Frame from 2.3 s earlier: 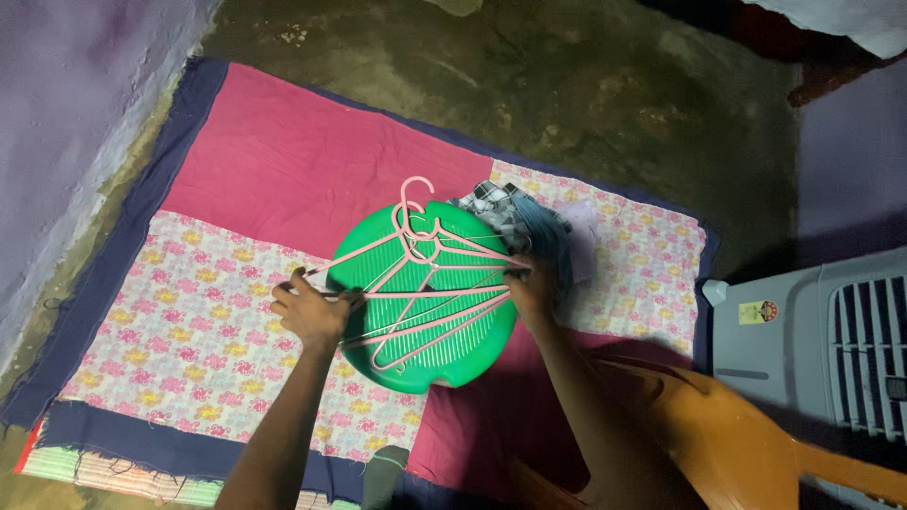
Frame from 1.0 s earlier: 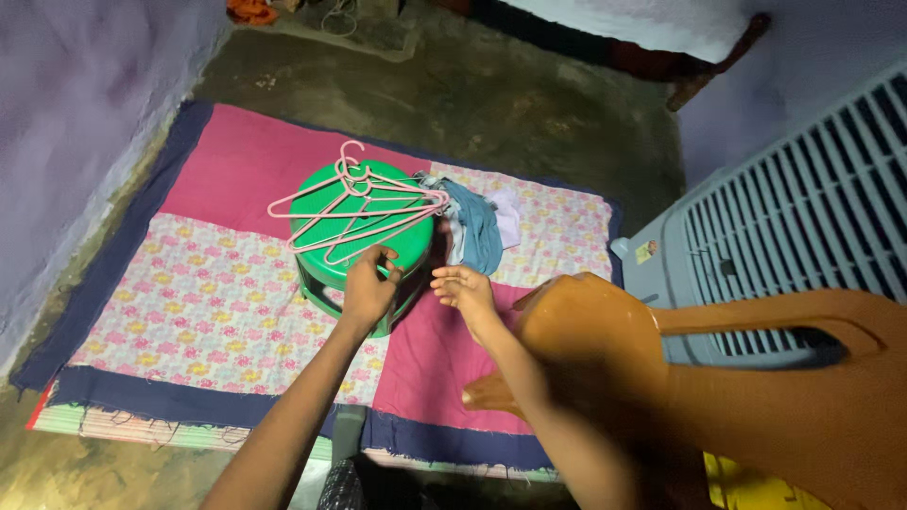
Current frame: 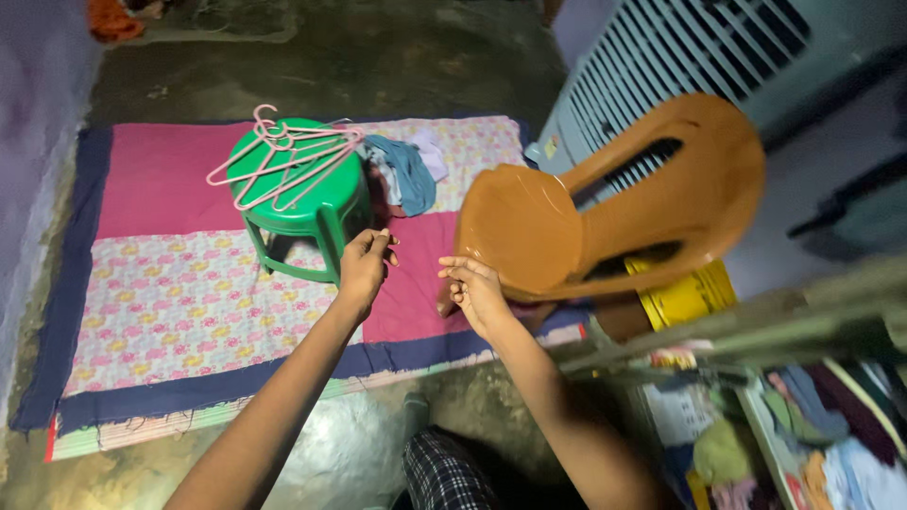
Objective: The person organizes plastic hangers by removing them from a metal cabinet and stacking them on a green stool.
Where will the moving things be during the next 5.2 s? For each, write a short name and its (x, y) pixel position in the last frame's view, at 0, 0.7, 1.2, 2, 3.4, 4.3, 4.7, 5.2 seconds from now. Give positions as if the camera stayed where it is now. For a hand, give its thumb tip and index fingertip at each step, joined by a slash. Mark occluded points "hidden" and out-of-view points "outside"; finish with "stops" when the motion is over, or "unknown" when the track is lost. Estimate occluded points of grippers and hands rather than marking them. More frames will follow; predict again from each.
left hand: (385, 232)/(396, 244) (513, 333)/(519, 353) (688, 434)/(685, 457) outside outside unknown
right hand: (451, 272)/(443, 264) (540, 407)/(534, 392) outside/(701, 501) outside outside unknown

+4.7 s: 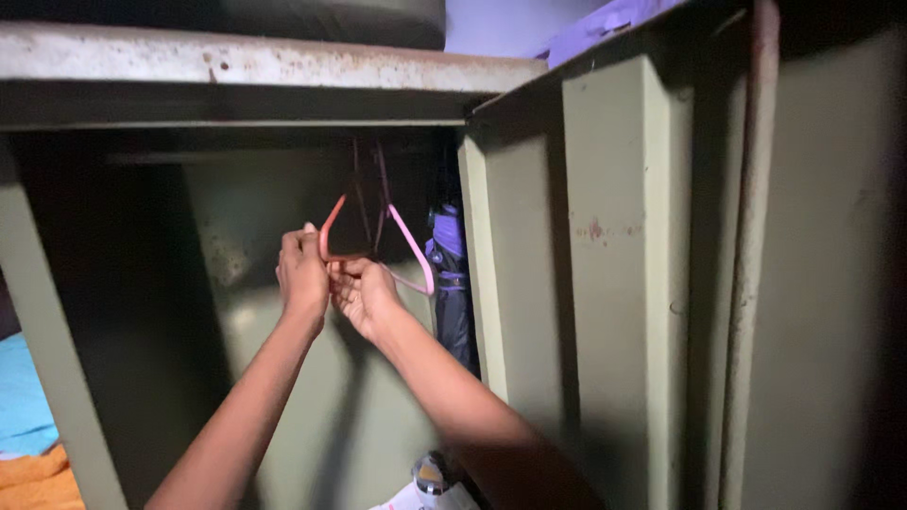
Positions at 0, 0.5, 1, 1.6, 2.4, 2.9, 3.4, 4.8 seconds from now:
orange plastic hanger: (342, 224) (351, 213) (353, 217) (297, 317) outside outside outside hidden
left hand: (309, 224)/(311, 237) (337, 194)/(341, 198) (341, 206)/(305, 181) (275, 329)/(274, 310) outside outside outside unknown
right hand: (347, 262)/(336, 266) (345, 234)/(336, 242) (342, 235)/(338, 240) (325, 360)/(321, 366) (331, 490)/(346, 452) outside/(365, 476) outside unknown

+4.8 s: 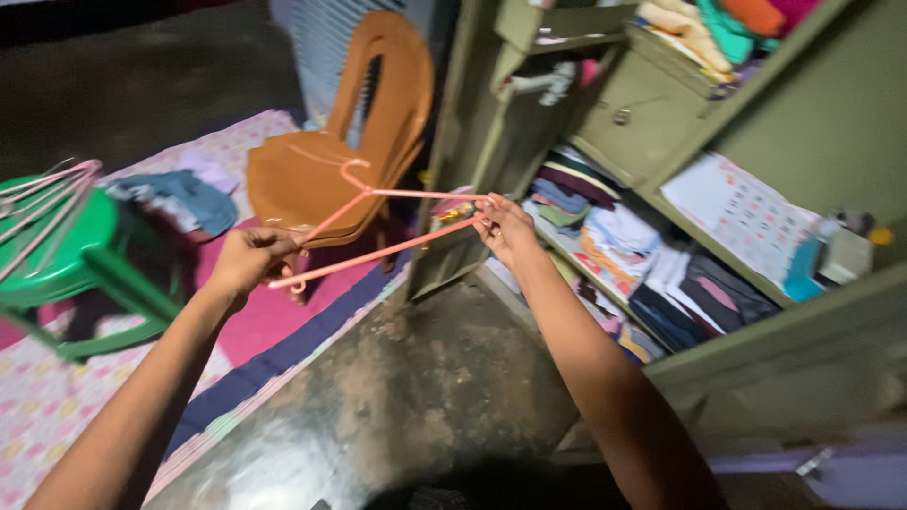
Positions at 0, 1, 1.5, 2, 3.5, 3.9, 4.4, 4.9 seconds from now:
orange plastic hanger: (374, 224) (114, 248) (80, 213) (3, 193) outside outside stops
left hand: (297, 243)/(303, 246) outside outside outside outside outside (38, 246)/(35, 251) (3, 233)/(3, 239)
right hand: (487, 206)/(489, 197) (268, 209)/(273, 196) (220, 180)/(217, 167) (147, 157)/(149, 146) (55, 183)/(55, 180) (60, 193)/(63, 190) (87, 226)/(89, 228) (61, 221)/(57, 225)

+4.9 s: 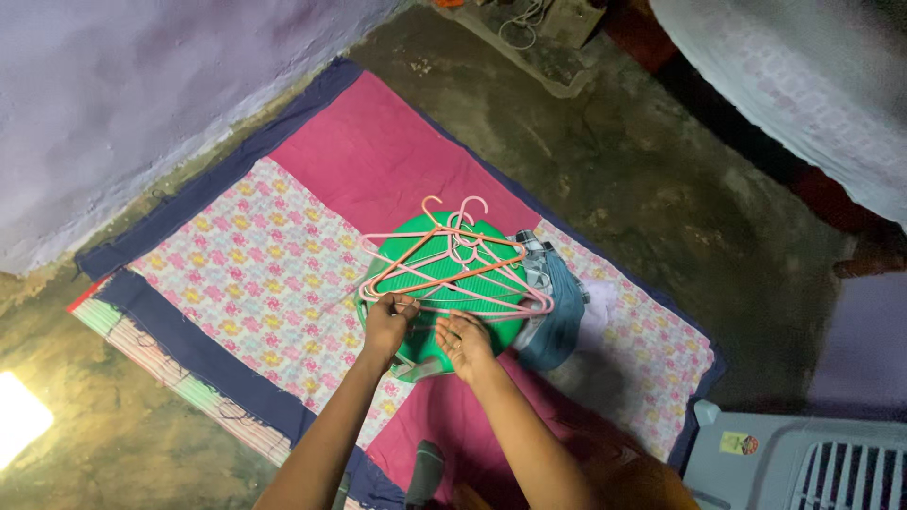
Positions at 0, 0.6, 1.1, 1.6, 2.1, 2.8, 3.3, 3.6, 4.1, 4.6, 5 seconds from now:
left hand: (417, 306)/(413, 303) (396, 325)/(397, 317) (402, 383)/(401, 379) outside outside outside outside outside unknown
right hand: (456, 318)/(453, 313) (457, 345)/(452, 334) (478, 396)/(474, 381) outside/(465, 509) outside outside outside outside unknown

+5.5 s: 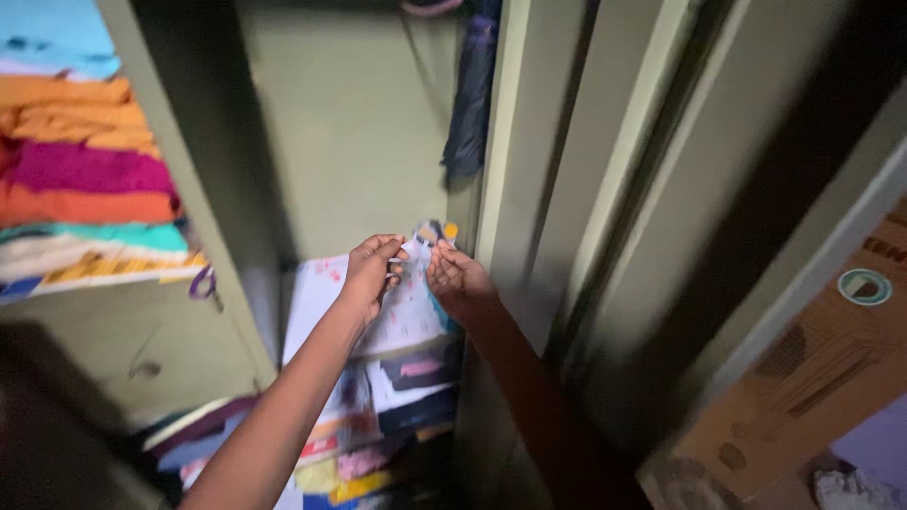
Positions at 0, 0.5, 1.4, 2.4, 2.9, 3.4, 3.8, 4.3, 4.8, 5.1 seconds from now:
large pink plastic hanger: (429, 6) (429, 6) outside outside (370, 34) (367, 123) (378, 214) (336, 345) (269, 465) outside
left hand: (400, 239)/(404, 244) (438, 135)/(437, 133) outside outside (347, 97)/(337, 79) (278, 165)/(216, 164) (274, 251)/(209, 251) (223, 398)/(144, 408) outside outside
right hand: (447, 251)/(440, 243) (457, 146)/(456, 138) outside outside (435, 60)/(428, 52) (450, 147)/(438, 140) (455, 217)/(447, 214) (422, 338)/(411, 327) (387, 430)/(401, 407) (381, 482)/(368, 480)

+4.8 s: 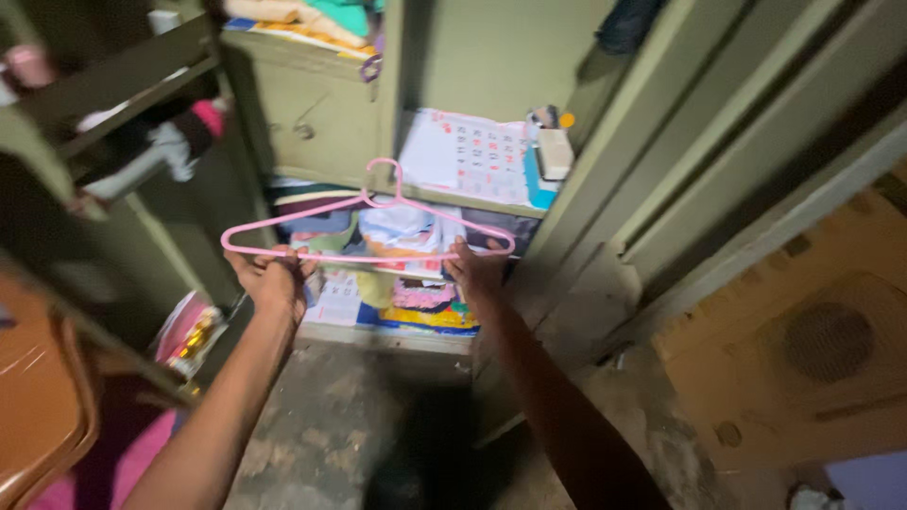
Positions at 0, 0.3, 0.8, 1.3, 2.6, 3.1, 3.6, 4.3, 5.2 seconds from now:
large pink plastic hanger: (376, 232) (319, 289) (199, 385) outside outside outside outside outside outside
left hand: (290, 252)/(227, 240) (232, 312)/(173, 303) (69, 459)/outside outside outside outside outside outside outside
right hand: (464, 248)/(478, 240) (443, 289)/(432, 285) (354, 340)/(354, 335) (216, 394)/(212, 387) outside outside outside outside outside

